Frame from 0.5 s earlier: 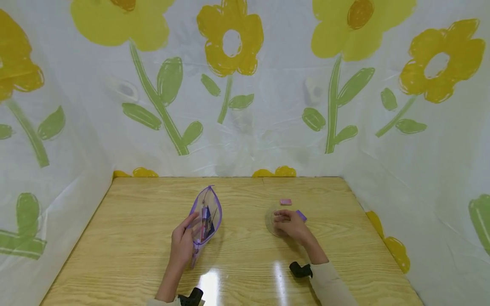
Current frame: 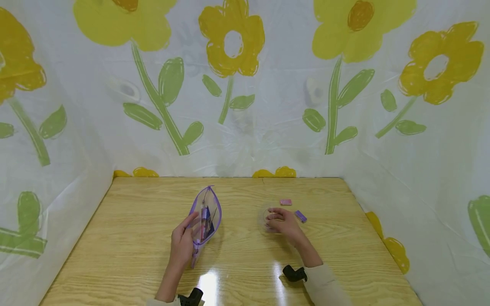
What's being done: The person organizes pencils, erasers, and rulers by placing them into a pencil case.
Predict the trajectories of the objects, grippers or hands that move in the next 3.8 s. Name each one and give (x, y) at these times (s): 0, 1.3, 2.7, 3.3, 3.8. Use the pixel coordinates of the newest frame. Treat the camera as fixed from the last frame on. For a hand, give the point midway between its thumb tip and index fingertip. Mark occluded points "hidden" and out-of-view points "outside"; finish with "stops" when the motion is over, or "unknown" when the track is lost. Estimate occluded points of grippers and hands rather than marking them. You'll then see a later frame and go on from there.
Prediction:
clear plastic protractor: (266, 218) (228, 207) (214, 216) hidden hidden
right hand: (266, 217) (226, 204) (217, 210) (238, 214) (265, 216)

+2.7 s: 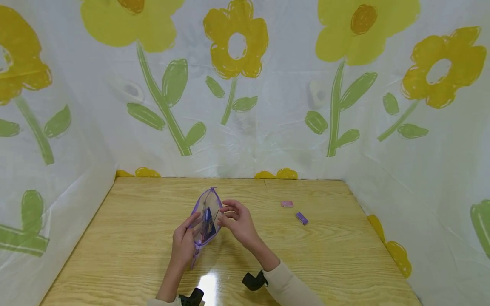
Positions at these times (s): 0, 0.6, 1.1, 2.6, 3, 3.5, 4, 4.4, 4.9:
purple eraser: (302, 218) (302, 218) (302, 218) (302, 218) (302, 217) (302, 217) (300, 217) (296, 217) (275, 218)
right hand: (219, 211) (239, 215) (266, 217) (305, 217) (302, 220) (303, 222) (301, 221) (295, 221) (275, 221)

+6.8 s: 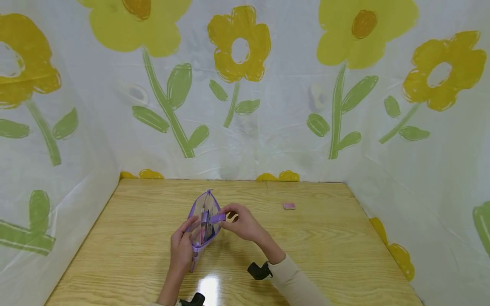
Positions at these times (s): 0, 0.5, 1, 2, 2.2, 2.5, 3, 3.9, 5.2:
purple mesh pencil case: (205, 221) (205, 220) (206, 222) (199, 221) stops
pink eraser: (289, 207) (289, 207) (289, 207) (289, 207) (289, 207) (289, 207) (289, 207) (290, 205) (279, 208)
left hand: (190, 225) (190, 225) (189, 225) (181, 224) (181, 224) (180, 225) (178, 225) (177, 225) (181, 224)
right hand: (217, 221) (206, 228) (220, 216) (265, 216) (272, 214) (281, 212) (290, 208) (291, 207) (280, 210)

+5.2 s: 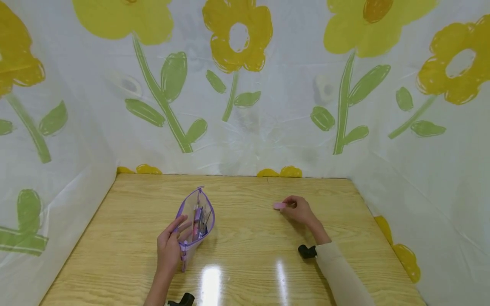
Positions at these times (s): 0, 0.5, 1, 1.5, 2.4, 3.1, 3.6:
pink eraser: (279, 206) (269, 208) (256, 209) (239, 210) (212, 214) (200, 217) (195, 230)
right hand: (281, 208) (270, 210) (256, 211) (239, 212) (214, 215) (203, 217) (198, 221)

